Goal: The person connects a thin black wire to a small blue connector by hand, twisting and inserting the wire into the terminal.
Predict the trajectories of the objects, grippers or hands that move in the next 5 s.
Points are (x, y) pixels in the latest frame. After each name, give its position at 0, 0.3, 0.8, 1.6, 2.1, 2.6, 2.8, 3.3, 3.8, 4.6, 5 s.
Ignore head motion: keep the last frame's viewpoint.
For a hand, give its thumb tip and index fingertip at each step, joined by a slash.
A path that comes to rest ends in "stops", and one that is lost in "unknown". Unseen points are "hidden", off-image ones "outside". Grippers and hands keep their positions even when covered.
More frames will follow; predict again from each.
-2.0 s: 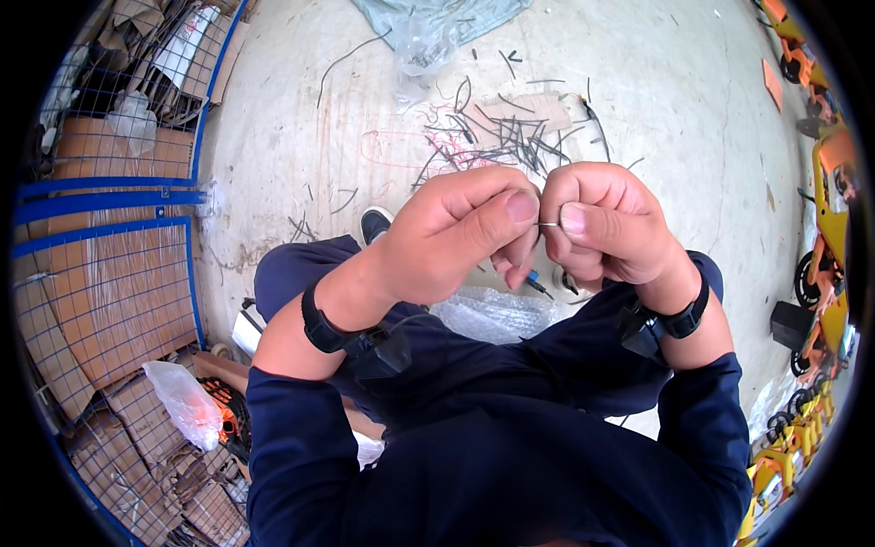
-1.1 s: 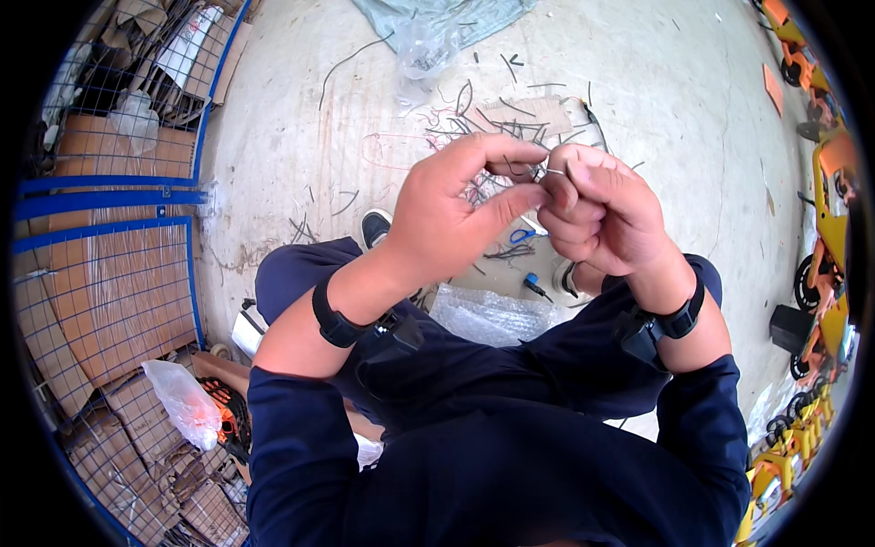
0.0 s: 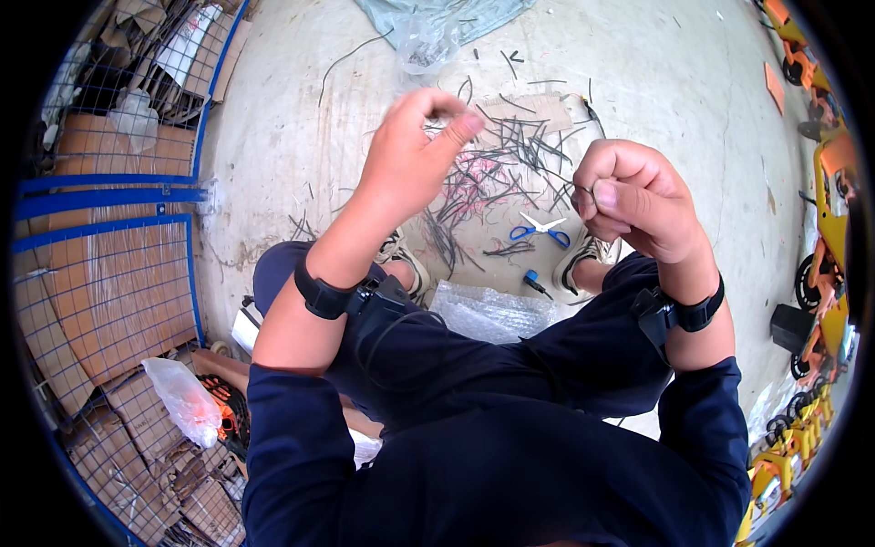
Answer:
thin black wire: (563, 181) (536, 193) (527, 176) (539, 191) (536, 201) (535, 198) (533, 195) (529, 186) (527, 192) (521, 190) (516, 197)
left hand: (469, 114)/(460, 122) (547, 208)/(501, 191) (523, 194)/(497, 212) (522, 194)/(539, 168) (531, 207)/(550, 190) (500, 190)/(528, 176) (499, 188)/(530, 175) (495, 182)/(522, 170) (497, 186)/(520, 177) (495, 185)/(513, 177) (481, 181)/(510, 177)
right hand: (600, 183)/(584, 201) (555, 181)/(545, 189) (538, 203)/(529, 213) (554, 200)/(549, 205) (555, 204)/(555, 204) (555, 194)/(539, 217) (549, 196)/(533, 214) (546, 201)/(538, 198) (549, 212)/(556, 217) (539, 203)/(532, 194) (534, 213)/(519, 207)

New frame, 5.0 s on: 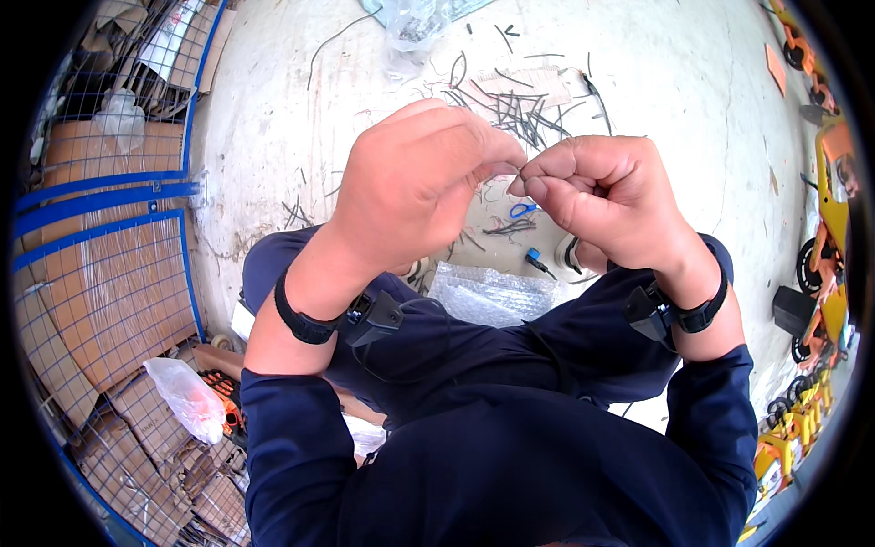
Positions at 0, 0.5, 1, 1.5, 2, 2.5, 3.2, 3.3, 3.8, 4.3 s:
thin black wire: (521, 175) (523, 175) (509, 153) (505, 153) (521, 146) (521, 149) (521, 148) (521, 148) (513, 164) (537, 204)
left hand: (480, 158)/(514, 153) (484, 156)/(515, 154) (486, 149)/(492, 139) (484, 149)/(484, 145) (503, 155)/(507, 136) (497, 159)/(509, 143) (505, 167)/(507, 148) (503, 164)/(508, 148) (488, 170)/(496, 162) (503, 211)/(510, 209)
right hand: (541, 193)/(524, 186) (540, 200)/(524, 210) (526, 178)/(514, 165) (525, 172)/(521, 154) (536, 154)/(527, 163) (535, 162)/(530, 169) (538, 158)/(536, 156) (537, 159)/(534, 156) (530, 172)/(524, 182) (574, 192)/(553, 218)

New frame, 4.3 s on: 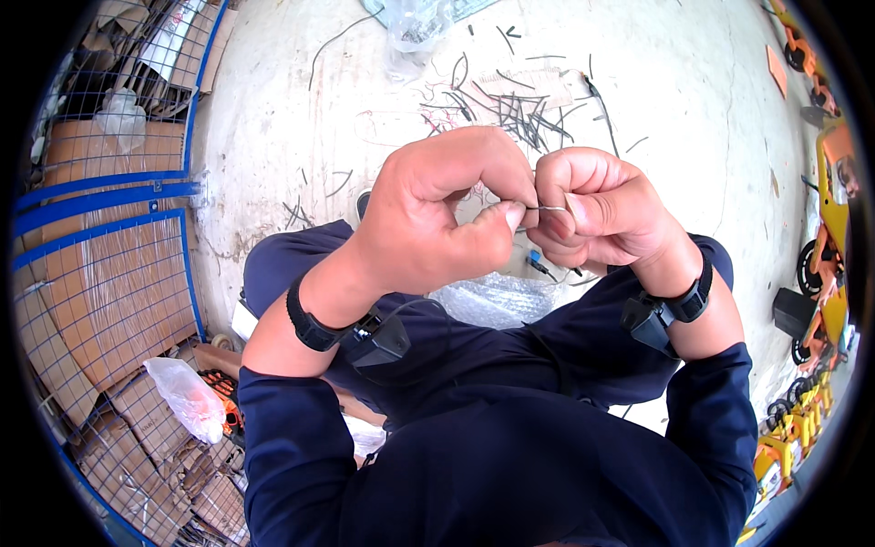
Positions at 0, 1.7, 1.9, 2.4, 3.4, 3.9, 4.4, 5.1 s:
thin black wire: (539, 208) (552, 153) (569, 137) (569, 139) (540, 192) (550, 187) (537, 164) (554, 208)
left hand: (504, 214)/(512, 213) (504, 130)/(505, 151) (496, 119)/(497, 139) (503, 119)/(476, 122) (518, 163)/(510, 230) (494, 136)/(495, 231) (527, 170)/(506, 187) (518, 172)/(504, 243)
right hand: (575, 196)/(554, 221) (585, 173)/(569, 185) (624, 156)/(601, 173) (586, 152)/(572, 163) (566, 193)/(551, 216) (601, 198)/(583, 226) (541, 185)/(536, 203) (607, 205)/(578, 244)

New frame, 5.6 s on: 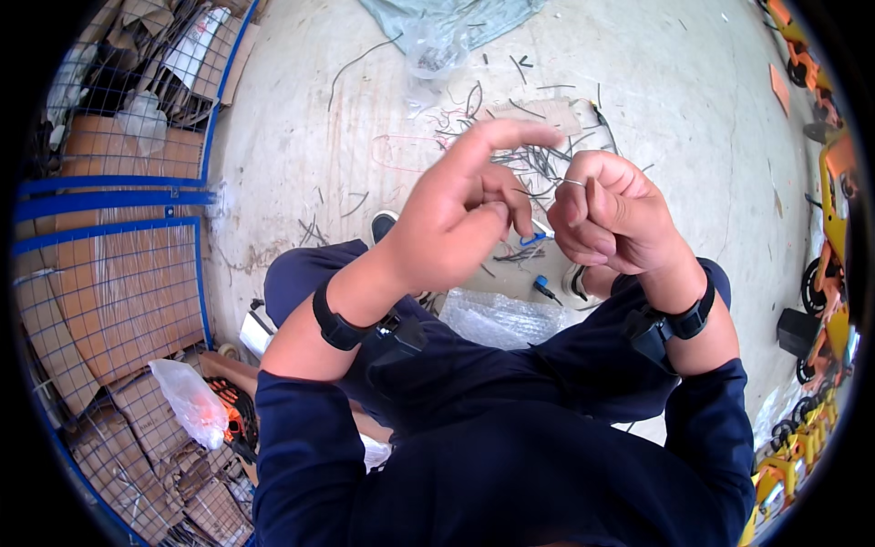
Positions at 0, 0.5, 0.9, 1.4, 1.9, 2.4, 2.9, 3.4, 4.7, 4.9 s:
thin black wire: (567, 181) (546, 184) (563, 197) (589, 147) (537, 195) (553, 230) (580, 186) (560, 190) (546, 179) (542, 175)
left hand: (525, 200)/(542, 142) (525, 199)/(524, 191) (505, 169)/(501, 177) (496, 128)/(471, 123) (530, 200)/(515, 207) (523, 190)/(518, 266) (532, 173)/(541, 126) (528, 200)/(540, 179) (510, 175)/(535, 155) (509, 172)/(531, 153)
right hand: (597, 176)/(576, 218) (560, 185)/(554, 177) (597, 210)/(588, 217) (616, 160)/(595, 177) (545, 214)/(536, 222) (599, 232)/(576, 259) (623, 197)/(598, 222) (593, 183)/(569, 206) (560, 187)/(550, 197) (557, 183)/(547, 179)

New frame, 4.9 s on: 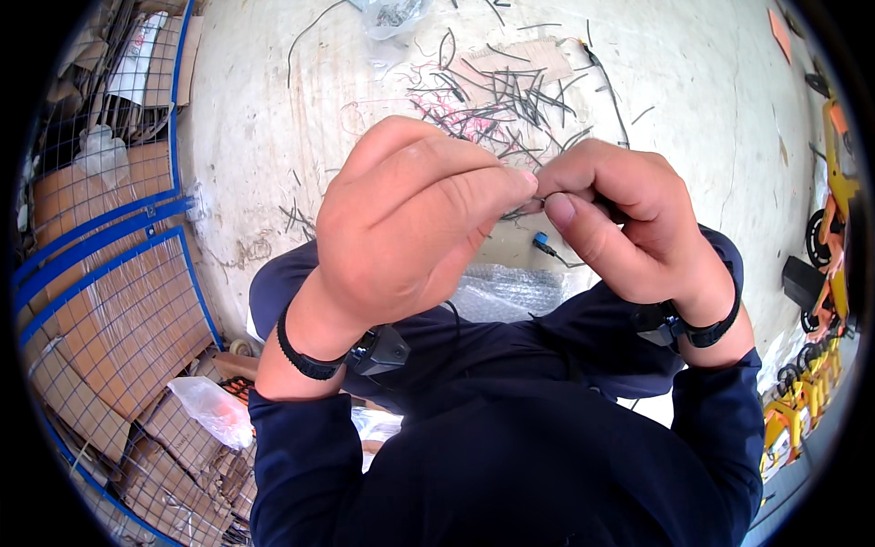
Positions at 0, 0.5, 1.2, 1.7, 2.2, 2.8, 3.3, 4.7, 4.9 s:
thin black wire: (540, 200) (522, 197) (520, 198) (510, 170) (506, 174) (502, 179) (510, 160) (514, 183) (527, 186)
left hand: (494, 196)/(523, 177) (482, 198)/(504, 181) (489, 199)/(502, 182) (482, 179)/(487, 172) (477, 183)/(479, 177) (473, 184)/(472, 178) (465, 141)/(457, 119) (473, 183)/(479, 175) (474, 179)/(487, 142)
right hand: (560, 207)/(547, 202) (547, 204)/(533, 194) (541, 216)/(523, 220) (538, 183)/(527, 163) (532, 202)/(521, 180) (522, 208)/(513, 202) (524, 182)/(511, 189) (544, 194)/(529, 229) (556, 196)/(542, 237)

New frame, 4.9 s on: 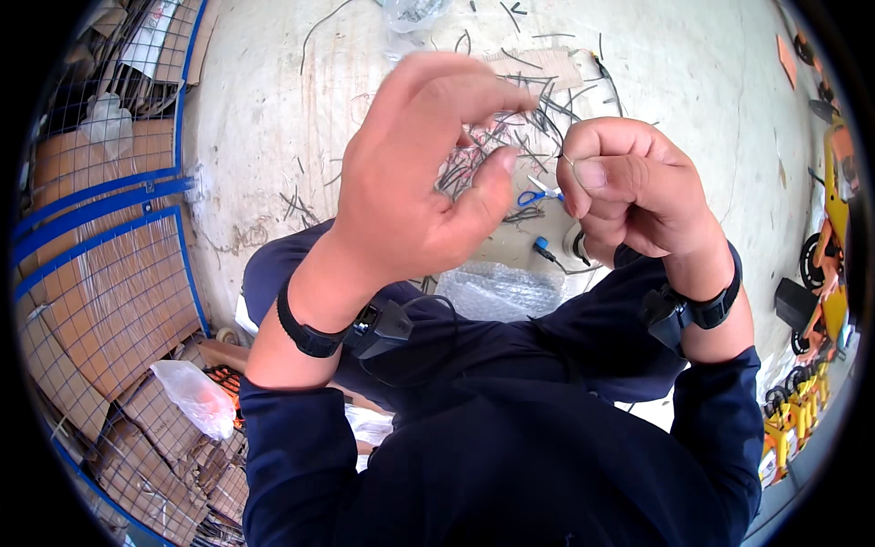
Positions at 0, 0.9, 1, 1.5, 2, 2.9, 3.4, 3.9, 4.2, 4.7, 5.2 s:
thin black wire: (558, 155) (544, 161) (543, 166) (555, 134) (547, 175) (537, 175) (532, 187) (532, 179) (530, 167) (542, 163) (557, 201)
left hand: (506, 146)/(524, 108) (507, 162)/(511, 156) (508, 163)/(513, 155) (516, 148)/(488, 131) (525, 174)/(518, 173) (535, 184)/(507, 186) (520, 176)/(497, 198) (488, 124)/(483, 211) (486, 139)/(495, 198) (529, 172)/(504, 187) (519, 174)/(536, 225)
right hand: (585, 165)/(570, 205) (573, 173)/(555, 184) (569, 172)/(547, 192) (567, 158)/(548, 160) (554, 194)/(559, 200) (555, 194)/(536, 196) (548, 193)/(534, 205) (582, 194)/(550, 212) (588, 182)/(552, 195) (547, 191)/(555, 211) (611, 205)/(577, 237)

